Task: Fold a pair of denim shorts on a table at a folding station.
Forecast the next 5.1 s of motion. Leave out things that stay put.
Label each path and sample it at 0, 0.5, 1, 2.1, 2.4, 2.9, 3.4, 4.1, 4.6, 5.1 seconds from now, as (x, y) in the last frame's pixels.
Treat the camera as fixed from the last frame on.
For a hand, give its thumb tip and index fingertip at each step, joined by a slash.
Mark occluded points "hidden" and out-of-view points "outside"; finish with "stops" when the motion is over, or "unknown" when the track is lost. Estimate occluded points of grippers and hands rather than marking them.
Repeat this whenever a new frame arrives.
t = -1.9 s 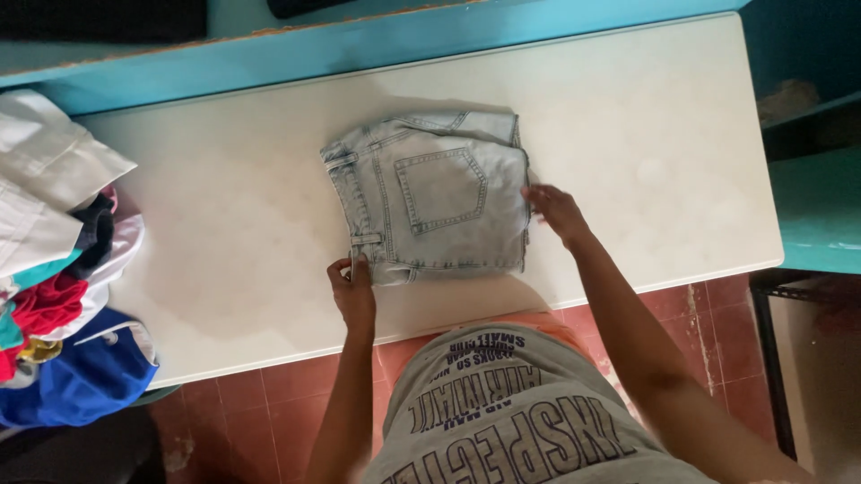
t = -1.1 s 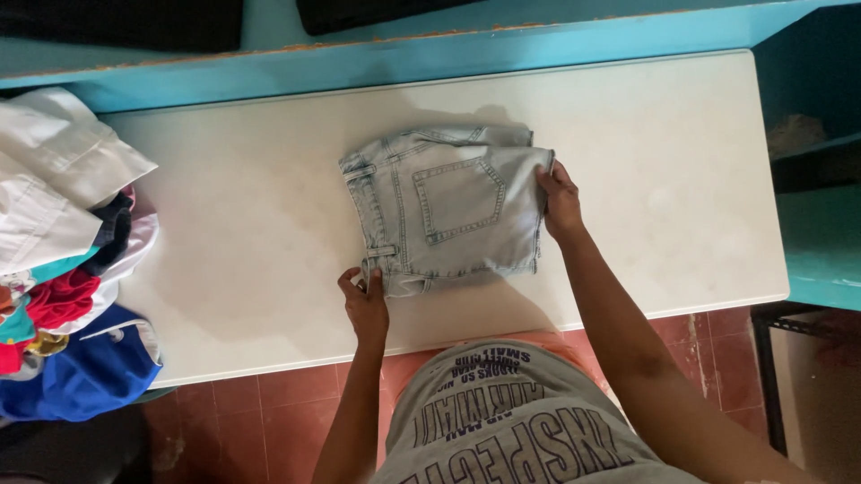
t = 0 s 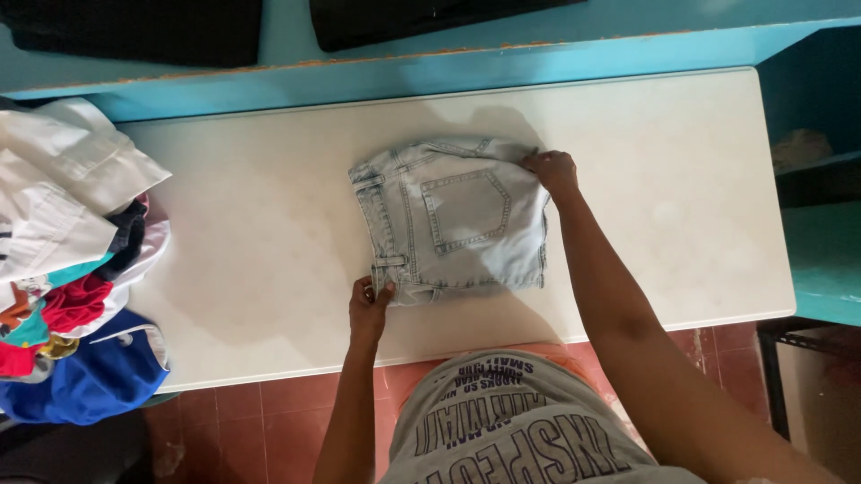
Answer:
light blue denim shorts: (452, 219) (450, 219) (454, 213) (462, 196) (474, 215) (437, 263) (437, 251) (438, 253) (482, 283) (545, 181)
left hand: (391, 284)/(379, 280) (390, 284)/(378, 282) (388, 284)/(376, 282) (411, 271)/(379, 253) (396, 251)/(387, 227) (395, 223)/(389, 198) (354, 229)/(358, 210) (340, 235)/(364, 223) (374, 218)/(417, 219) (354, 170)/(401, 178)
right hand: (527, 159)/(535, 159) (526, 156)/(532, 168) (547, 127)/(540, 135) (472, 224)/(474, 196) (494, 271)/(473, 255) (465, 379)/(436, 387) (441, 391)/(423, 391) (578, 202)/(553, 205) (601, 182)/(578, 180) (734, 151)/(701, 124)

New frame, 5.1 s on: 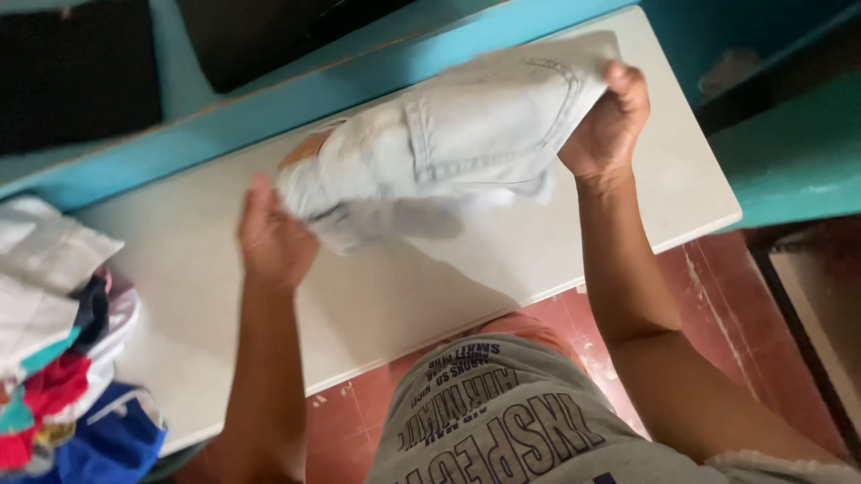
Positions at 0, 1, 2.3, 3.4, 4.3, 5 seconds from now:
light blue denim shorts: (444, 148) (400, 221) (392, 249) (400, 241) (403, 257) (418, 260)
left hand: (259, 188)/(309, 183) (346, 266)/(348, 270) (331, 299)/(331, 291) (343, 302)/(346, 297) (336, 310)/(328, 299) (332, 276)/(332, 288)
right hand: (605, 71)/(572, 54) (488, 219)/(497, 222) (495, 241)/(493, 239) (512, 233)/(510, 240) (487, 188)/(472, 194) (495, 213)/(497, 206)

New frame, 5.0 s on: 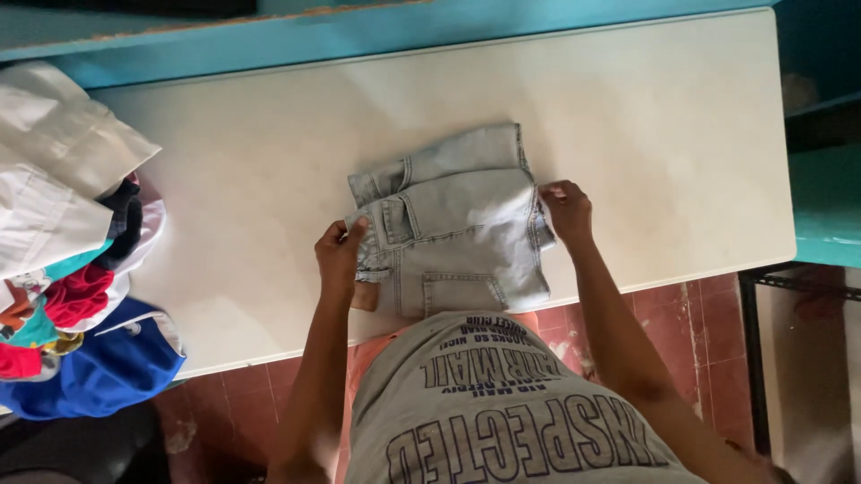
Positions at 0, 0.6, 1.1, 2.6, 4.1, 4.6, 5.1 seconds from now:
light blue denim shorts: (451, 226) (454, 214) (449, 215) (414, 146) (406, 186) stops
left hand: (363, 221)/(360, 234) (364, 223)/(363, 217) (366, 202)/(361, 215) (312, 200)/(322, 178) (342, 185)/(339, 179) (340, 223)/(338, 217) (345, 241)/(336, 248)
right hand: (539, 197)/(543, 191) (557, 179)/(552, 169) (514, 166)/(521, 169) (533, 173)/(544, 163) (512, 162)/(508, 162) (493, 217)/(495, 212) (483, 251)/(490, 237)

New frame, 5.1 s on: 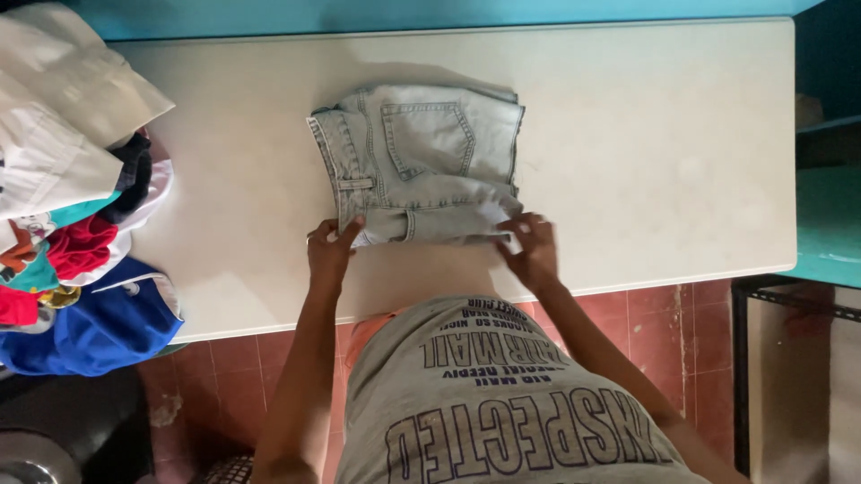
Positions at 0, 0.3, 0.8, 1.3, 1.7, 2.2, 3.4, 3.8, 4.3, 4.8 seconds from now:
light blue denim shorts: (420, 165) (427, 162) (424, 175) (429, 179) (435, 167) (435, 171) (384, 145) (394, 151) (394, 152) (387, 155)
left hand: (358, 220)/(347, 227) (346, 211)/(331, 208) (435, 236)/(418, 193) (441, 245)/(424, 199) (440, 242)/(429, 189) (427, 92)/(419, 77) (330, 194)/(344, 165) (346, 226)/(332, 217) (355, 239)/(341, 240) (336, 212)/(317, 209)
right hand: (495, 239)/(503, 225) (480, 261)/(482, 255) (535, 155)/(535, 159) (547, 129)/(554, 133) (445, 221)/(445, 208) (441, 220)/(441, 203) (459, 206)/(462, 180) (489, 194)/(495, 188) (478, 202)/(493, 206) (469, 216)/(488, 208)

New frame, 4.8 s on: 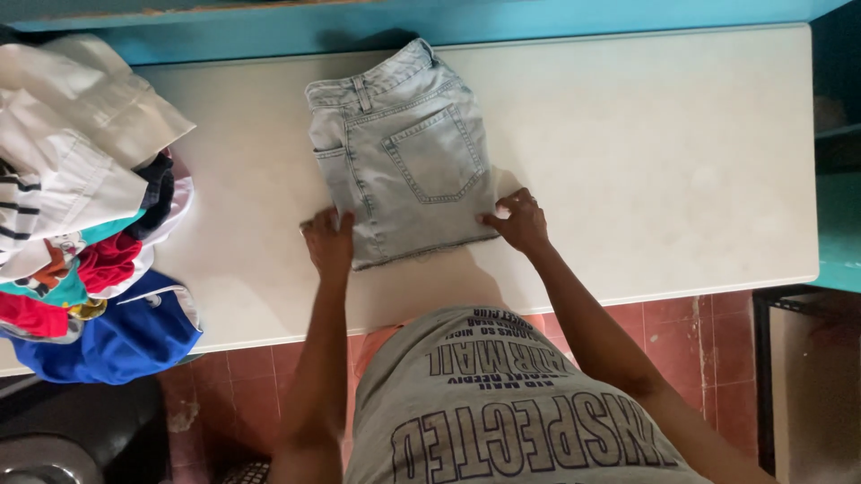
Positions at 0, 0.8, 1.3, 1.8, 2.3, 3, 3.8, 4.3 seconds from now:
light blue denim shorts: (401, 159) (409, 150) (404, 157) (410, 165) (410, 169) (414, 182) (415, 55) (422, 164)
left hand: (351, 214)/(333, 211) (344, 172)/(339, 175) (362, 213)/(348, 227) (355, 226)/(359, 238) (344, 202)/(340, 207) (356, 217)/(352, 222) (308, 94)/(305, 97) (366, 209)/(346, 193)
right hand: (481, 217)/(500, 210) (480, 210)/(500, 207) (471, 205)/(491, 198) (484, 213)/(495, 221) (487, 181)/(490, 188) (483, 178)/(491, 183) (541, 62)/(531, 42) (504, 189)/(507, 176)

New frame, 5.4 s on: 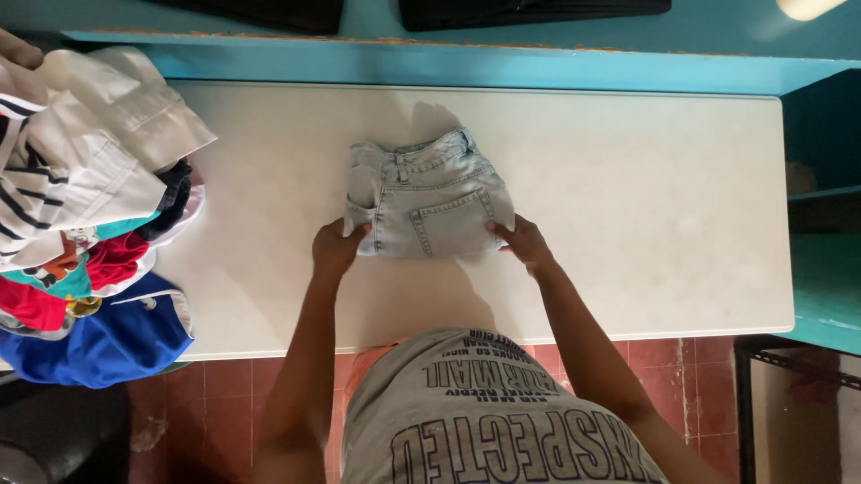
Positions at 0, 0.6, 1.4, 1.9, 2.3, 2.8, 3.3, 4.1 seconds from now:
light blue denim shorts: (428, 199) (436, 203) (432, 207) (428, 231) (435, 235) (444, 242) (415, 244) (446, 266)
folded black jeans with white stitching: (531, 12) (531, 12) (531, 12) (531, 12) (531, 12) outside outside outside
folded black garment with pink lining: (249, 15) (249, 15) (249, 15) (249, 15) (249, 15) (249, 15) (249, 15) outside
left hand: (371, 229)/(357, 239) (378, 217)/(355, 183) (420, 207)/(413, 171) (415, 230)/(408, 199) (390, 133)/(376, 94) outside (570, 3)/outside (444, 2)/outside
right hand: (489, 224)/(494, 220) (494, 232)/(525, 200) (454, 214)/(465, 183) (454, 236)/(462, 205) (459, 239)/(466, 209) (454, 246)/(459, 214) (453, 243)/(451, 214) (461, 268)/(464, 237)

